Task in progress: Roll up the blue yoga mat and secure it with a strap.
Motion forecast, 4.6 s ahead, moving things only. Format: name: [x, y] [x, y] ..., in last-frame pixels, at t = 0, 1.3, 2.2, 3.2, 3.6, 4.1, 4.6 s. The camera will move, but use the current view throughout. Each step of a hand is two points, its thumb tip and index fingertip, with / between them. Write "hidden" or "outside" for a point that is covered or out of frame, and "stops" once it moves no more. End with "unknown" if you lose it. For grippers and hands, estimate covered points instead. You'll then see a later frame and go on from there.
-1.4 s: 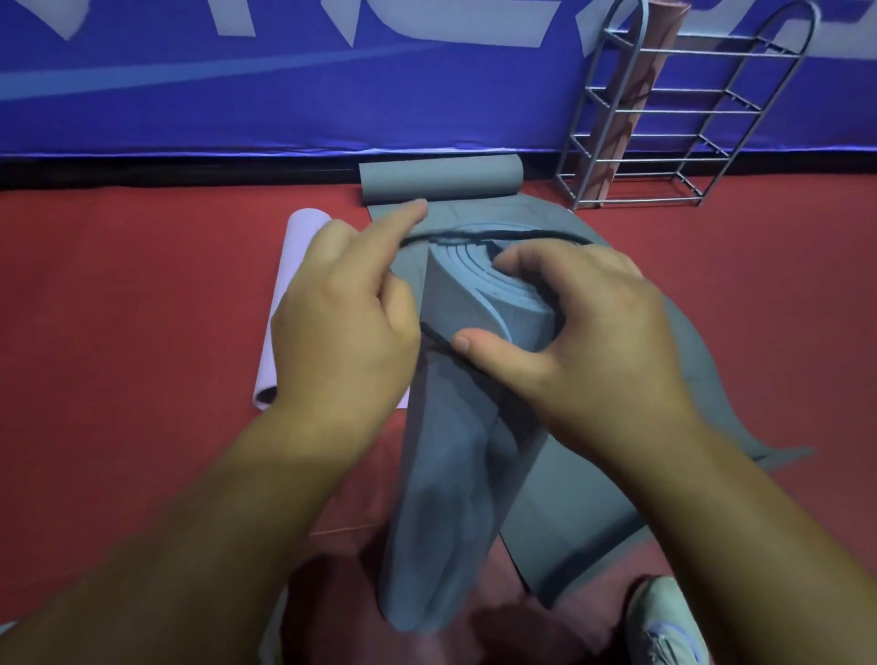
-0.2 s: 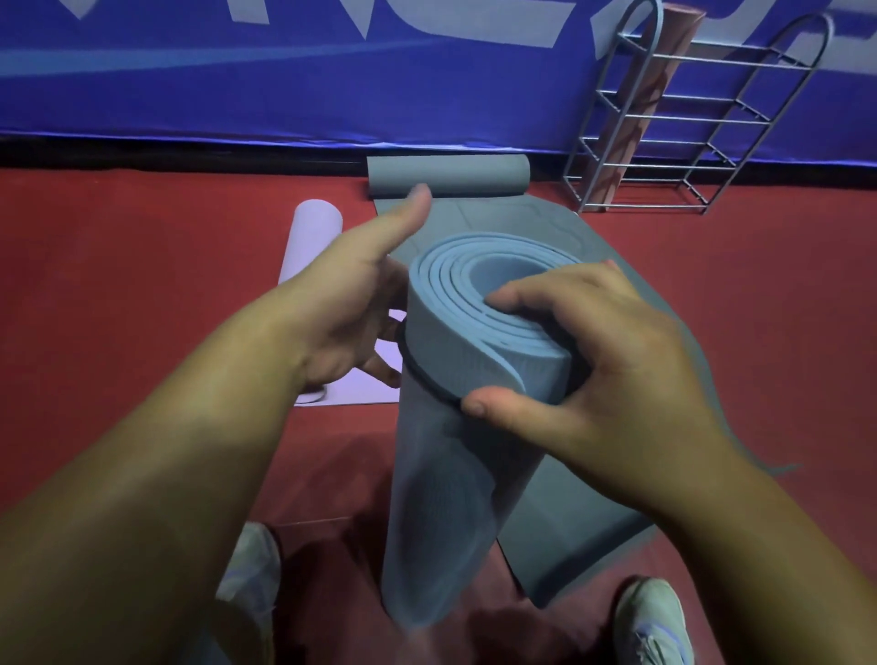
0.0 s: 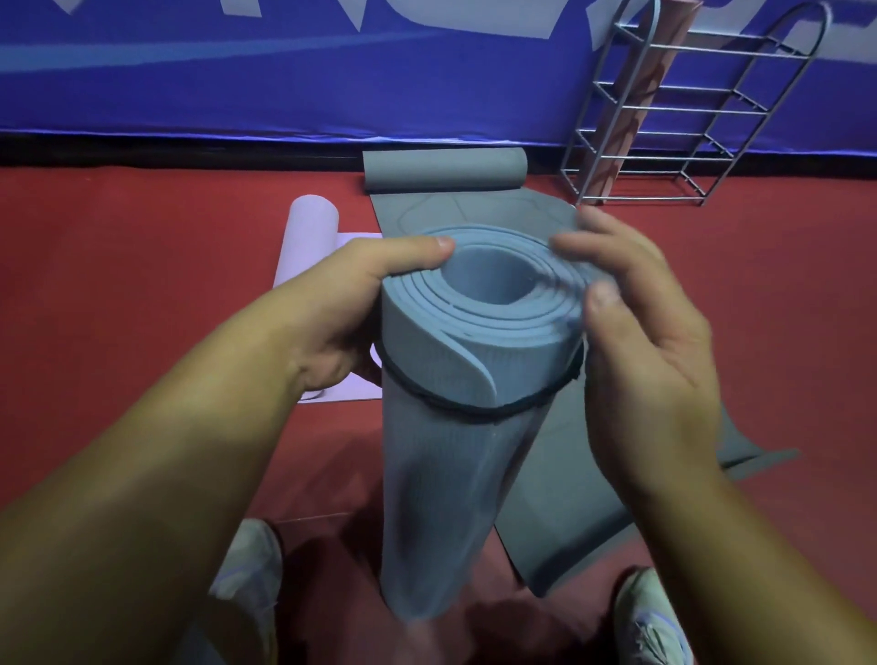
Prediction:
blue yoga mat: [459, 425] [455, 394] [452, 383] [467, 375] [440, 319] outside outside
black elastic strap: [473, 410] [451, 449] [446, 482] [458, 458] [449, 380] outside outside
left hand: [456, 260]/[473, 280] [376, 415]/[414, 410] [378, 440]/[410, 398] [451, 441]/[430, 376] [444, 376]/[420, 340] outside outside
right hand: [572, 286]/[541, 256] [516, 426]/[523, 444] [503, 433]/[489, 427] [476, 471]/[476, 402] [461, 382]/[459, 342] [498, 49]/[493, 58] outside

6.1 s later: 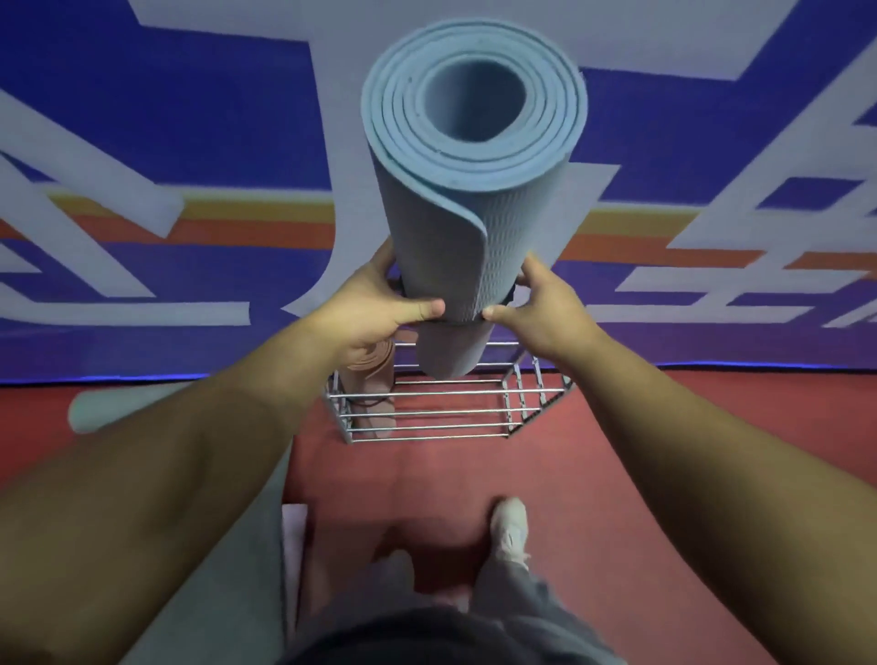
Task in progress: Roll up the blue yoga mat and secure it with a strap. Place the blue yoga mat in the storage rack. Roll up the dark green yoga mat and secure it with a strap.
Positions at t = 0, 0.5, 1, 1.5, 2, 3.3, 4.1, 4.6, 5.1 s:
blue yoga mat: [463, 226] [449, 311] [412, 358] [414, 365] [419, 357] hidden [394, 433] stops
black elastic strap: [462, 322] [486, 326] [441, 350] [434, 358] [438, 356] hidden hidden hidden hidden
left hand: [436, 311]/[429, 252] [468, 329]/[448, 270] [429, 350]/[414, 326] [442, 368]/[423, 348] [424, 385]/[405, 360] unknown
right hand: [486, 313]/[500, 249] [520, 267]/[493, 275] [439, 327]/[432, 320] [433, 340]/[430, 333] [437, 352]/[442, 334] outside outside outside outside

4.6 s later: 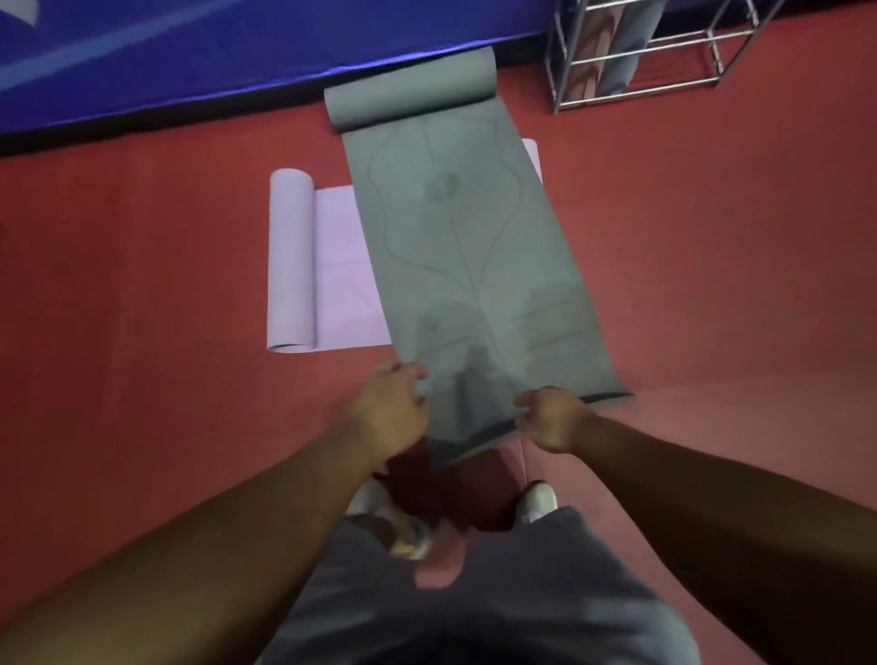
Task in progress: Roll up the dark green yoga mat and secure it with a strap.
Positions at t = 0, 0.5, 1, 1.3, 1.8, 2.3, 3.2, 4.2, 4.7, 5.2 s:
dark green yoga mat: [463, 247] [463, 247] [491, 284] [486, 282] [428, 268] [409, 273] [401, 278] stops
left hand: [421, 396]/[421, 375] [419, 421]/[425, 413] [407, 434]/[410, 405] [386, 409]/[387, 393] [295, 404]/[296, 401] [320, 453]/[313, 433] [308, 429]/[301, 417] [337, 426]/[321, 416] [346, 424]/[331, 422] [351, 444]/[340, 426]
right hand: [519, 417]/[520, 411] [482, 450]/[479, 440] [440, 426]/[438, 420] [403, 401]/[400, 394] [368, 424]/[370, 413] [338, 451]/[339, 442] [337, 425]/[336, 422] [348, 420]/[342, 425] [346, 439]/[359, 423] [362, 437]/[370, 429]

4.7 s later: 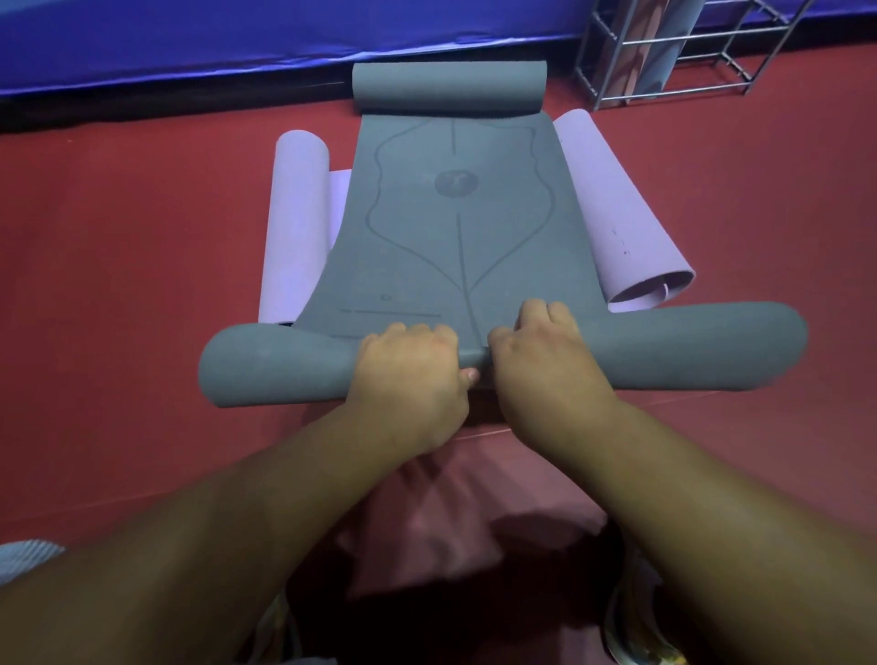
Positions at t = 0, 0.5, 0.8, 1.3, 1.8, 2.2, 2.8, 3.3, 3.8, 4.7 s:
dark green yoga mat: [463, 247] [463, 253] [466, 261] [464, 268] [467, 268] [468, 265] [465, 269] [465, 267] [468, 270] [460, 280]
left hand: [474, 359]/[444, 354] [475, 414]/[452, 376] [455, 418]/[441, 383] [438, 436]/[428, 422] [447, 437]/[432, 419] [457, 425]/[437, 398] [479, 455]/[444, 424] [456, 458]/[448, 435] [462, 446]/[461, 409] [461, 450]/[466, 392]
right hand: [512, 357]/[504, 354] [504, 392]/[515, 378] [478, 402]/[504, 403] [467, 451]/[476, 410] [482, 433]/[494, 409] [485, 410]/[495, 391] [472, 431]/[483, 404] [471, 441]/[481, 397] [479, 442]/[490, 408] [474, 451]/[480, 401]

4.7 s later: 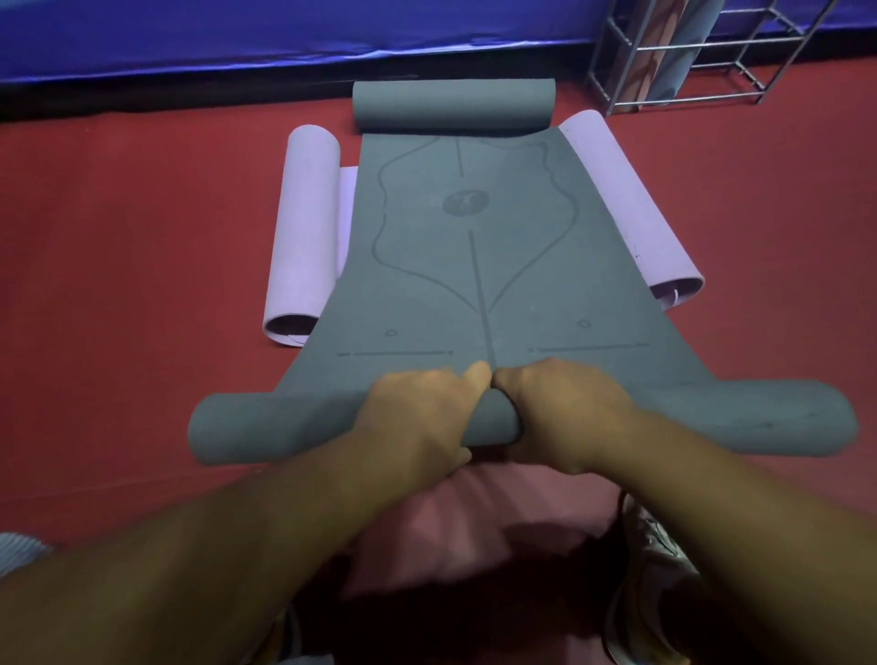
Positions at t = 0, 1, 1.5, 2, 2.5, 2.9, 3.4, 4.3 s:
dark green yoga mat: [477, 271] [474, 280] [473, 289] [470, 287] [468, 289] [467, 292] [459, 306] [455, 307]
left hand: [472, 441]/[479, 383] [459, 446]/[469, 381] [467, 455]/[466, 390] [459, 451]/[455, 387] [454, 455]/[454, 391] [460, 462]/[457, 399] [459, 473]/[459, 400] [444, 478]/[441, 414]
right hand: [485, 442]/[493, 393] [495, 447]/[496, 398] [489, 464]/[496, 399] [475, 466]/[479, 383] [473, 466]/[481, 394] [476, 464]/[484, 396] [481, 469]/[484, 403] [474, 491]/[471, 405]

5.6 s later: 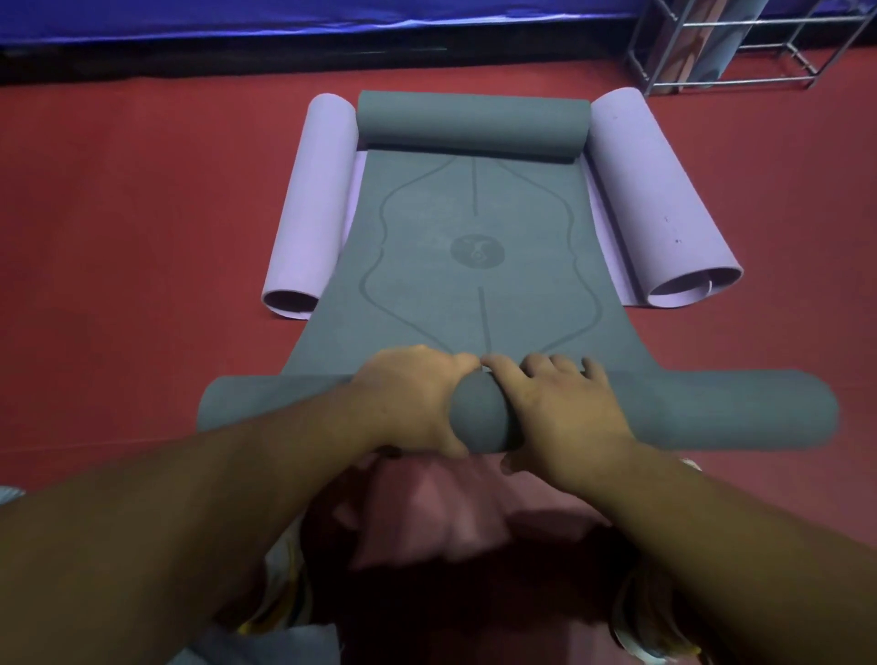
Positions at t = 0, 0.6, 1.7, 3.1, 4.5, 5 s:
dark green yoga mat: [480, 281] [478, 292] [474, 304] [477, 315] [478, 330] [479, 339]
left hand: [471, 450]/[479, 371] [467, 463]/[473, 387] [451, 457]/[464, 384] [442, 476]/[471, 386] [440, 489]/[466, 408] [448, 485]/[459, 411]
right hand: [498, 465]/[490, 365] [501, 480]/[490, 386] [479, 477]/[483, 383] [496, 473]/[496, 400] [489, 485]/[471, 392] [493, 498]/[478, 396]

